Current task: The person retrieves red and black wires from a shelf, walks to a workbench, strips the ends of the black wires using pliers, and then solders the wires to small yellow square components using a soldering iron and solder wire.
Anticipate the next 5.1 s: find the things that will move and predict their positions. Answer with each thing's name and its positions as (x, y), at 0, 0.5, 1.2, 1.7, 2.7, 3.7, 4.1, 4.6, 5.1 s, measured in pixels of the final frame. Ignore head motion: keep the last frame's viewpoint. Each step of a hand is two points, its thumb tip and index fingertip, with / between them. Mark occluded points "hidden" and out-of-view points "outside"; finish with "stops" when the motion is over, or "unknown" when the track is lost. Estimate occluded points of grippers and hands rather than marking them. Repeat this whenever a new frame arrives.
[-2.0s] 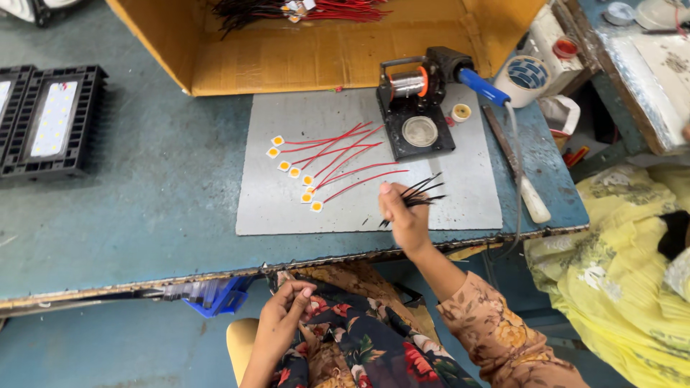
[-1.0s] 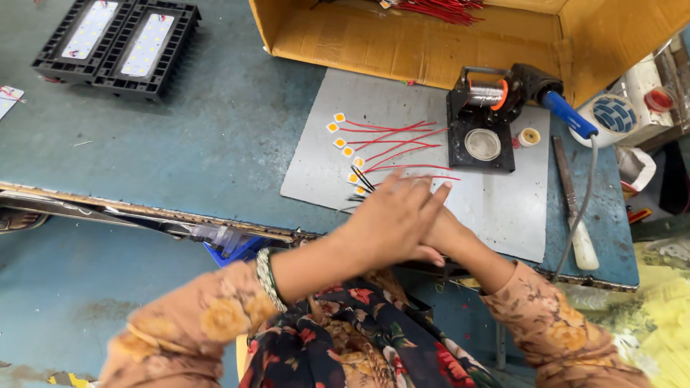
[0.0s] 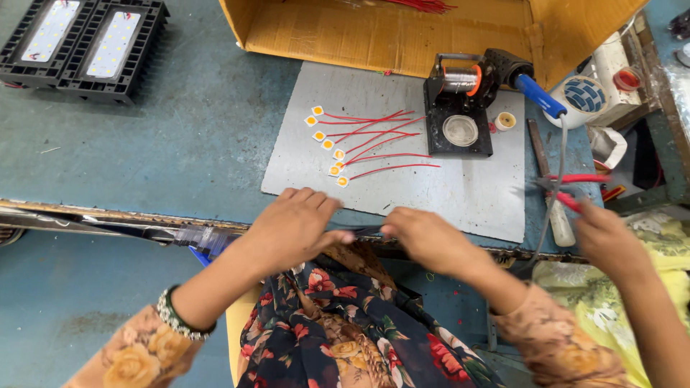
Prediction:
bundle of black wires: (367, 231) (373, 232) (395, 233) (395, 207) (396, 217) (384, 226) stops
red-handled cutting pliers: (561, 188) (561, 188) (561, 188) (529, 181) (441, 233) (419, 245) (419, 249) stops
left hand: (352, 240)/(336, 210) (380, 239)/(371, 242) (387, 244)/(381, 241) (393, 210)/(402, 223) (404, 223)/(404, 216) (390, 231)/(389, 223) (390, 232)/(390, 223) (392, 236)/(390, 225) (392, 236)/(396, 228)
right hand: (386, 230)/(387, 230) (380, 242)/(384, 240) (406, 238)/(408, 240) (530, 214)/(550, 160) (436, 276)/(432, 240) (427, 284)/(421, 251) (430, 284)/(421, 258) (427, 277)/(424, 254) (430, 278)/(421, 254)

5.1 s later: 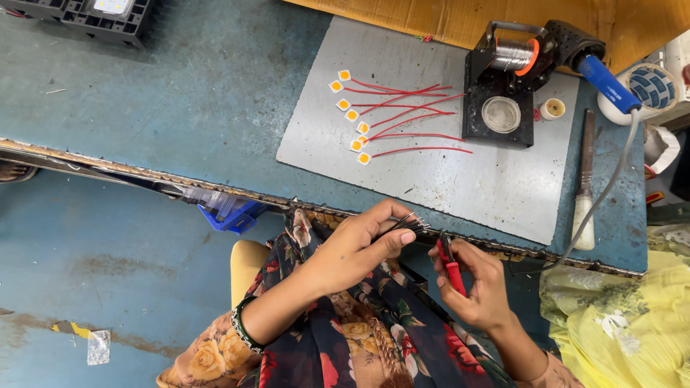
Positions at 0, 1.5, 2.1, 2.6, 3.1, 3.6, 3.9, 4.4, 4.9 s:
bundle of black wires: (403, 225) (406, 234) (404, 232) (405, 232) (404, 232) (404, 235) (403, 235) (405, 237) (407, 241)
left hand: (411, 235)/(416, 226) (407, 244)/(415, 242) (406, 243)/(415, 236) (408, 243)/(413, 235) (407, 243)/(415, 237) (407, 244)/(415, 238) (408, 245)/(413, 236) (408, 247)/(416, 240) (406, 249)/(417, 242)
right hand: (443, 279)/(437, 252) (451, 279)/(439, 242) (449, 277)/(436, 244) (449, 281)/(435, 245) (447, 277)/(439, 239) (449, 277)/(441, 243) (450, 270)/(445, 239) (447, 272)/(438, 237) (447, 275)/(437, 239)

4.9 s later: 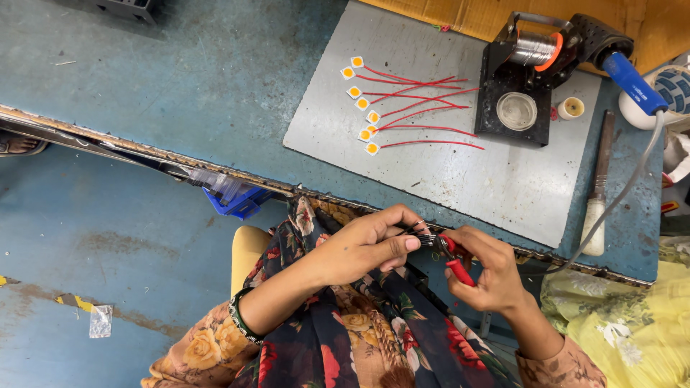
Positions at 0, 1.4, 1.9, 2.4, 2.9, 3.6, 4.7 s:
bundle of black wires: (416, 235) (417, 239) (416, 242) (418, 243) (418, 244) (417, 248) (416, 251)

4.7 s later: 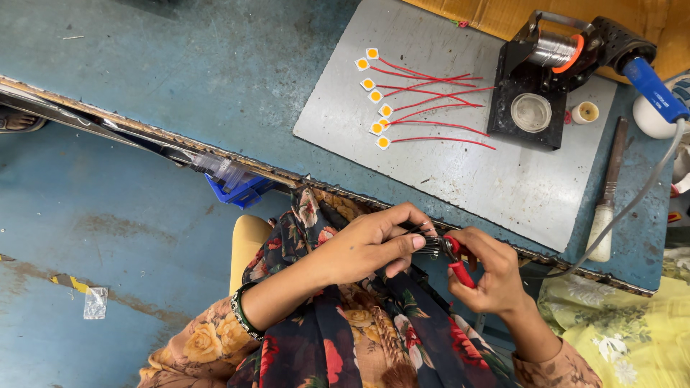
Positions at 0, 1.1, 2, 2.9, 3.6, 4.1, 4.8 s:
bundle of black wires: (426, 245) (427, 245) (428, 247) (427, 247) (424, 252) (420, 255) (417, 257)

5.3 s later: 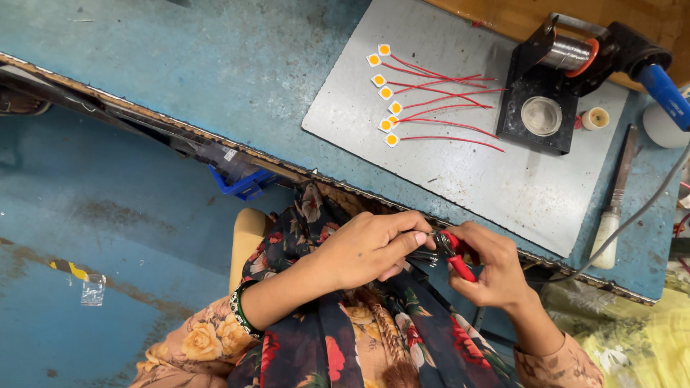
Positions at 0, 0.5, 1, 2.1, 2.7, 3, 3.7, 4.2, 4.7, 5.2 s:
bundle of black wires: (420, 254) (431, 234) (413, 231) (230, 106) (279, 90) (302, 165) (449, 155) (476, 182) (588, 242) (541, 227)
red-handled cutting pliers: (454, 253) (643, 272) (649, 223) (632, 204) stops
small round flux container: (595, 119) (595, 119) (595, 119) (595, 119) (595, 119) (595, 119) (595, 119) (595, 119) (595, 119) (576, 122)
left hand: (423, 237)/(428, 245) (427, 224)/(419, 238) (404, 231)/(401, 250) (223, 107)/(235, 128) (270, 90)/(290, 109) (282, 141)/(292, 152) (380, 153)/(388, 151) (421, 158)/(429, 159) (501, 168)/(506, 140) (550, 128)/(560, 113)
right hand: (457, 271)/(448, 234) (599, 269)/(633, 244) (618, 218)/(672, 226) (399, 169)/(422, 136) (289, 136)/(283, 119) (324, 183)/(313, 199) (537, 226)/(518, 131) (470, 209)/(486, 149) (525, 207)/(529, 202) (510, 215)/(511, 212)

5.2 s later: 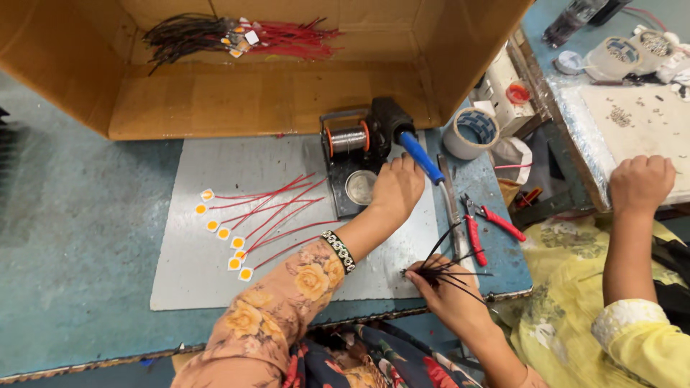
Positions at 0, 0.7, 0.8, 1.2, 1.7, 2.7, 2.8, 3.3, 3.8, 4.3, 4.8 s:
bundle of black wires: (440, 273) (429, 276) (437, 274) (433, 261) (399, 270) (420, 270) (419, 268) (459, 271) (526, 329) (289, 265) (197, 259)
small round flux container: (409, 176) (396, 193) (372, 217) (332, 288) (321, 294) (325, 295) (328, 295) (328, 282) (433, 196) (413, 195) (413, 195)
left hand: (411, 178)/(412, 164) (398, 204)/(393, 199) (377, 230)/(362, 212) (341, 307)/(326, 273) (330, 312)/(315, 279) (337, 312)/(321, 278) (339, 312)/(323, 278) (340, 301)/(327, 267) (434, 206)/(431, 183) (346, 376)/(341, 318) (178, 273)/(174, 271)
right hand: (412, 275)/(413, 269) (405, 278)/(405, 272) (407, 276)/(408, 271) (387, 277)/(383, 271) (347, 292)/(345, 283) (373, 289)/(373, 281) (376, 286)/(375, 279) (427, 275)/(427, 273) (468, 309)/(471, 304) (323, 305)/(315, 284) (229, 245)/(230, 242)

